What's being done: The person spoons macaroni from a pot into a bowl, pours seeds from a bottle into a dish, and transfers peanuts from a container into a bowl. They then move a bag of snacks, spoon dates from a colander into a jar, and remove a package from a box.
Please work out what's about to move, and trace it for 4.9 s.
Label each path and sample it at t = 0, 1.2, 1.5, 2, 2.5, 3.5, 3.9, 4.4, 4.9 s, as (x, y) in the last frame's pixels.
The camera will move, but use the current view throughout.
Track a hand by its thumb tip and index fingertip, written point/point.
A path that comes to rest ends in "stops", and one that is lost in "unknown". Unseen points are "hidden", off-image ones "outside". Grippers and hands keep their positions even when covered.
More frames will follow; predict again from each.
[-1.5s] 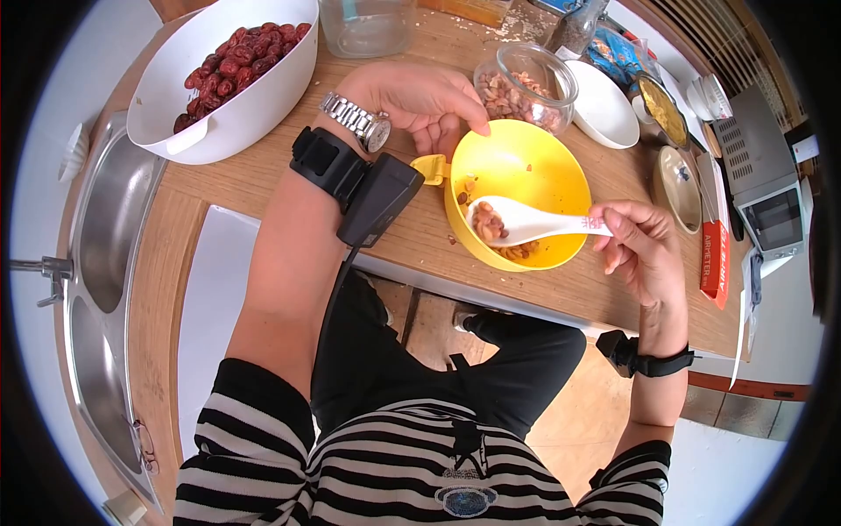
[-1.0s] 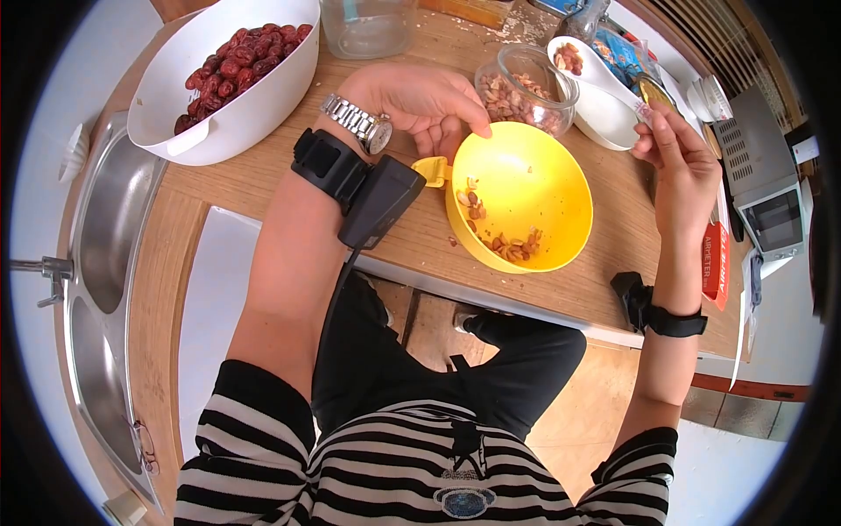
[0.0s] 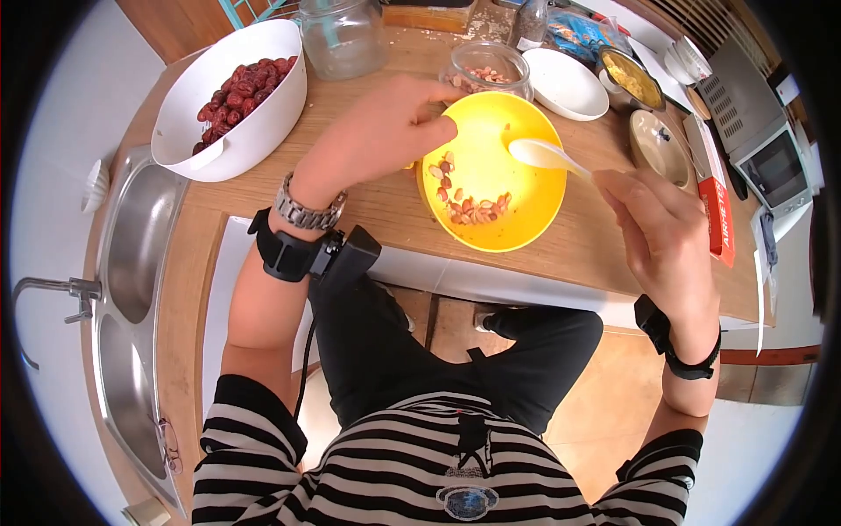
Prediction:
yellow plastic bowl: (493, 171) (472, 165) (468, 172) (467, 175) (465, 168) (465, 157) (468, 167) (458, 171) (442, 173)
white ceramic soup spoon: (556, 158) (481, 199) (482, 194) (543, 52) (542, 74) (519, 178) (480, 218) (475, 211) (509, 198)
left hand: (449, 127)/(465, 103) (415, 155)/(416, 121) (417, 157)/(411, 136) (418, 178)/(411, 172) (401, 174)/(401, 133) (402, 155)/(406, 104) (421, 138)/(429, 97) (390, 149)/(408, 101) (390, 147)/(403, 108)
right hand: (625, 206)/(612, 182) (540, 195)/(528, 190) (544, 188)/(531, 179) (597, 70)/(587, 57) (607, 110)/(598, 89) (587, 214)/(581, 202) (554, 226)/(537, 220) (558, 221)/(538, 211) (562, 216)/(551, 201)

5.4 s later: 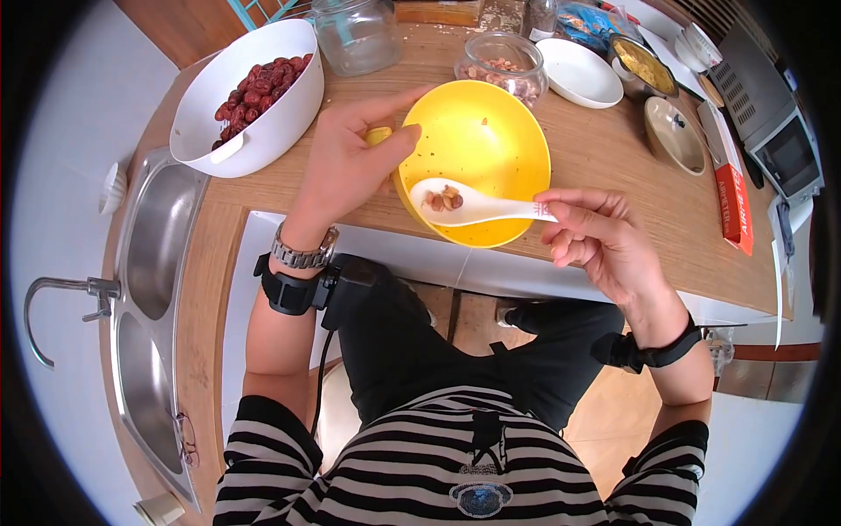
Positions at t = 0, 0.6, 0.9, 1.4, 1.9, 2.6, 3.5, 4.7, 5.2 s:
yellow plastic bowl: (473, 163) (445, 160) (459, 163) (501, 160) (518, 164) (519, 167) (519, 167) (521, 117) (503, 70)
white ceramic soup spoon: (478, 206) (553, 26) (546, 31) (522, 172) (530, 182) (522, 179) (522, 179) (526, 140) (507, 83)
small round glass jar of peanuts: (501, 67) (501, 67) (501, 67) (501, 67) (501, 67) (477, 64) (458, 32) (459, 24) (459, 24)
left hand: (416, 129)/(430, 88) (377, 142)/(386, 110) (392, 147)/(400, 120) (443, 153)/(447, 126) (464, 130)/(466, 138) (437, 55)/(443, 73) (423, 54)/(432, 72) stops
right hand: (564, 209)/(542, 201) (607, 49)/(595, 39) (596, 62)/(588, 44) (593, 159)/(575, 160) (578, 188)/(570, 178) (528, 76)/(533, 36) (453, 35)/(476, 3) (564, 111)/(562, 121) (545, 72)/(545, 85)

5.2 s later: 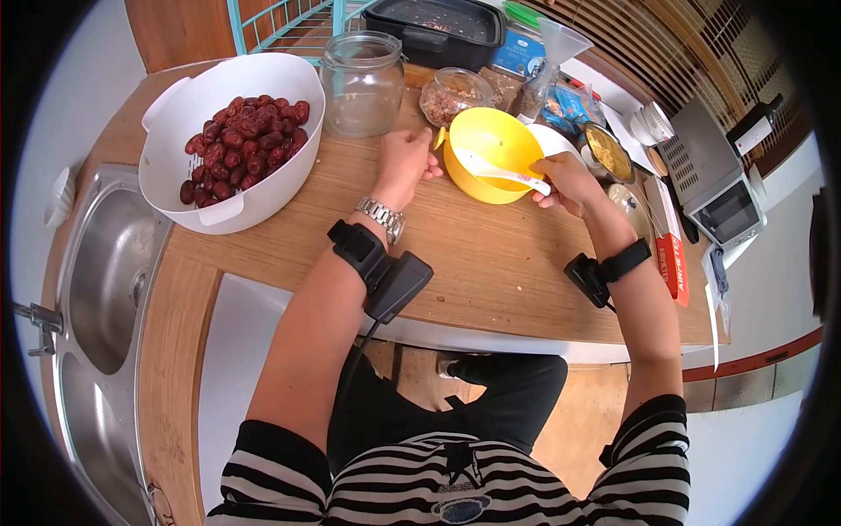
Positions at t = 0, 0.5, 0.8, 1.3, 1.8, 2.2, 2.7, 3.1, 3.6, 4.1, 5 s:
yellow plastic bowl: (493, 155) (567, 140) (558, 150) stops
white ceramic soup spoon: (498, 171) (579, 159) (571, 164) (565, 170) (576, 180) stops
white colander of red dates: (233, 142) (233, 142) (233, 142) (233, 142) (233, 142) (233, 142) (233, 142) (232, 141) (229, 141) (232, 135) (392, 190)
large clear glass jar: (361, 85) (361, 85) (361, 85) (361, 85) (361, 85) (361, 85) (361, 85) (361, 85) (361, 85) (365, 89) (570, 240)
left hand: (429, 131)/(432, 146) (431, 131)/(433, 144) (431, 131)/(433, 145) (432, 131)/(434, 145) (433, 134)/(432, 146) (431, 137)/(428, 147) (204, 142)/(157, 128) (190, 191)/(209, 196) (196, 209)/(215, 191) (195, 207)/(213, 196) (336, 300)/(348, 259)
right hand: (533, 165)/(528, 174) (596, 159)/(590, 166) (590, 163)/(586, 171) (585, 171)/(582, 180) (575, 185)/(582, 188) (523, 295)/(523, 287) (537, 280)/(537, 283) (539, 282)/(540, 283) (459, 139)/(457, 98) (376, 112)/(392, 78) (591, 285)/(609, 254)

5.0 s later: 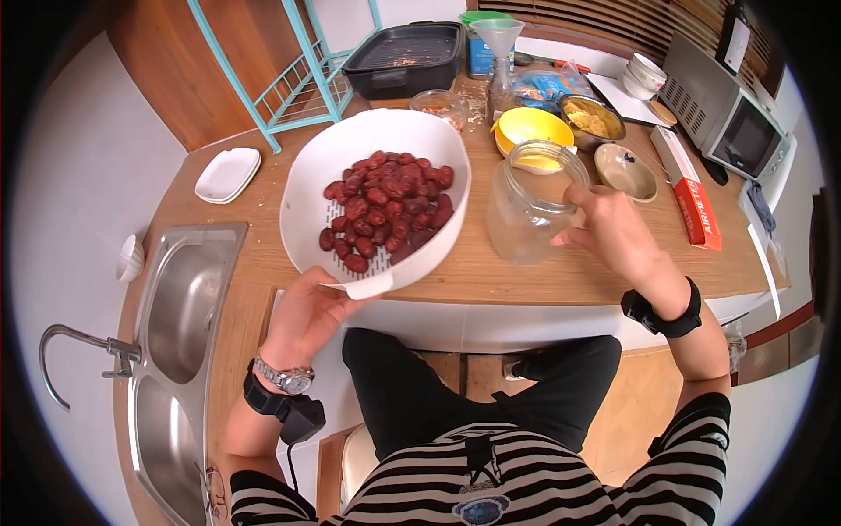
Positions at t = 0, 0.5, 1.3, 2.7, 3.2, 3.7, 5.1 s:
white ceramic soup spoon: (539, 162) (539, 162) (551, 108) (398, 231) (387, 196) (385, 227) (358, 219)
white colander of red dates: (376, 201) (405, 205) stops
left hand: (333, 280)/(349, 256) (367, 277)/(383, 282) (315, 247)/(340, 249) (324, 181)/(340, 180) (319, 194)/(334, 178) (317, 208)/(330, 178) (320, 217)/(333, 177)
right hand: (565, 240)/(574, 206) (587, 121)/(601, 133) (595, 110)/(588, 112) (447, 203)/(438, 212) (458, 186)/(445, 191) (443, 204)/(435, 214) (409, 202)/(399, 207)

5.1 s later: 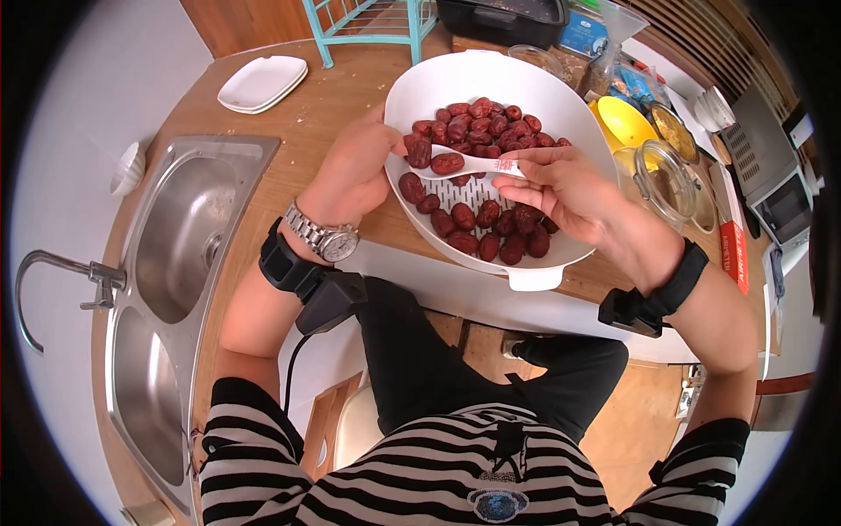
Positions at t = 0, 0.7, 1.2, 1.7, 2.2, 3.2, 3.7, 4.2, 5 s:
white ceramic soup spoon: (465, 164) (709, 172) (609, 171) (511, 211) (481, 196) (710, 138) (510, 222) (488, 187) (713, 142)
left hand: (408, 149)/(429, 105) (409, 141)/(426, 103) (404, 148)/(425, 106) (405, 152)/(422, 105) (405, 153)/(425, 105) (404, 153)/(423, 105) (405, 153)/(425, 104) (406, 121)/(420, 104) (408, 127)/(420, 105)
right hand: (523, 162)/(505, 163) (759, 207)/(743, 190) (671, 183)/(652, 178) (552, 201)/(539, 206) (523, 185)/(511, 189) (753, 179)/(742, 158) (548, 210)/(539, 219) (545, 183)/(527, 183) (758, 183)/(747, 163)

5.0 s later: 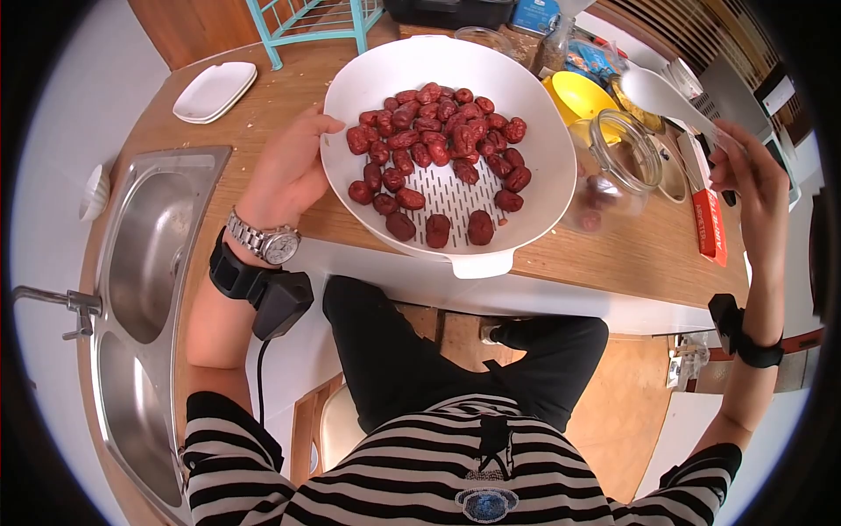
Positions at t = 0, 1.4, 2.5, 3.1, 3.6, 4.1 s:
white ceramic soup spoon: (677, 107) (441, 138) (517, 195) (420, 180) (665, 120) (522, 161)
right hand: (730, 146)/(717, 126) (531, 130)/(507, 135) (565, 172)/(552, 176) (493, 162)/(473, 168) (728, 150)/(709, 137) (589, 147)/(570, 151)

